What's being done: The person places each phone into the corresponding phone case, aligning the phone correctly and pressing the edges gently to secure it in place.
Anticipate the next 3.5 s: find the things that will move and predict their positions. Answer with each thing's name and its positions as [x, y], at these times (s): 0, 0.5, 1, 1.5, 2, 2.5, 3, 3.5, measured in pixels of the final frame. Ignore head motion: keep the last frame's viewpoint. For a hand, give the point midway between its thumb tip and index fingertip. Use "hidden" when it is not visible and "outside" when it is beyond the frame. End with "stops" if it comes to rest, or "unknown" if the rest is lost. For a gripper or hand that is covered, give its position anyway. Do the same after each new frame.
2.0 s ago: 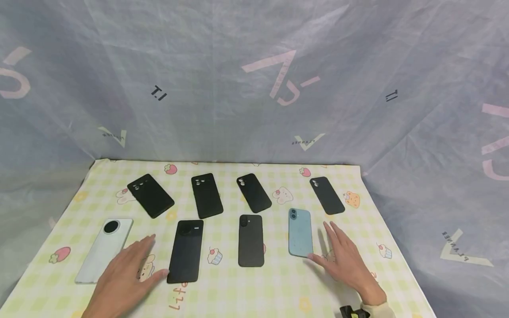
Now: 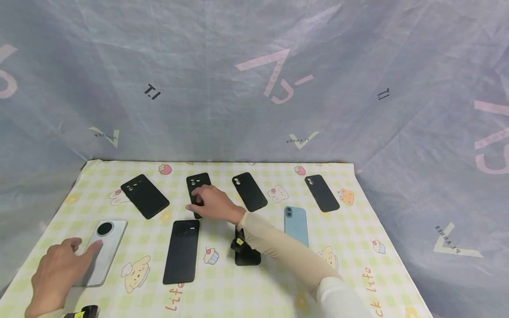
left hand: [85, 248] [89, 244] [94, 252] [95, 253] [95, 251] [94, 252] [92, 248] [83, 242]
right hand: [189, 201] [169, 204] [163, 204] [156, 209] [156, 210] [157, 206] [159, 206] [162, 202]

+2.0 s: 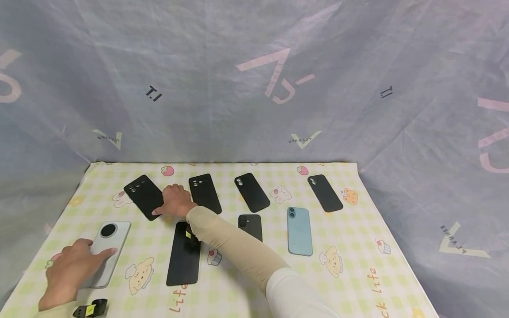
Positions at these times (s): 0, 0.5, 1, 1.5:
left hand: [99, 253] [98, 253] [96, 250] [87, 243]

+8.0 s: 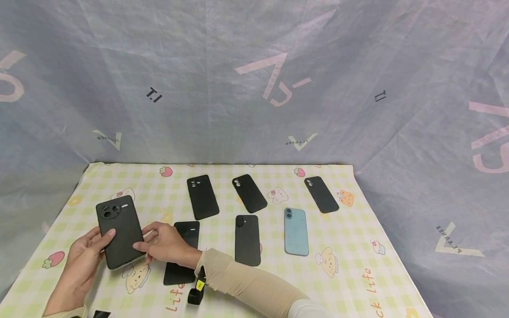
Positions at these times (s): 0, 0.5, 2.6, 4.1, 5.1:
black phone case with round camera cutout: [121, 232] [118, 225] [117, 257] [118, 246] [118, 246]
right hand: [136, 241] [133, 238] [148, 256] [144, 231] [142, 230]

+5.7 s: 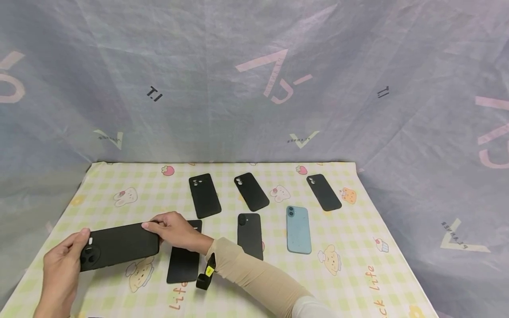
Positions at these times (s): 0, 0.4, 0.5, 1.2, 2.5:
black phone case with round camera cutout: [119, 246] [120, 244] [119, 244] [120, 243] [124, 230]

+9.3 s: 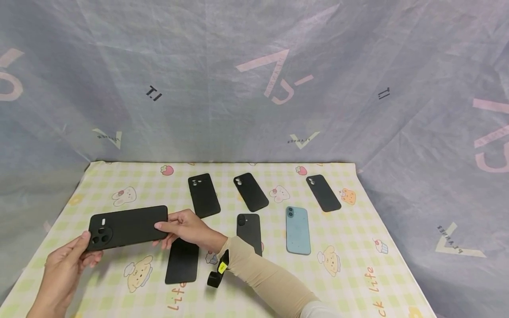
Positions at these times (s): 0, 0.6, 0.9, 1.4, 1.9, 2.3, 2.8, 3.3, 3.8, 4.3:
left hand: [95, 235] [94, 237] [95, 236] [95, 235] [97, 235] [95, 234] [96, 233] [99, 234] [101, 233] [114, 230]

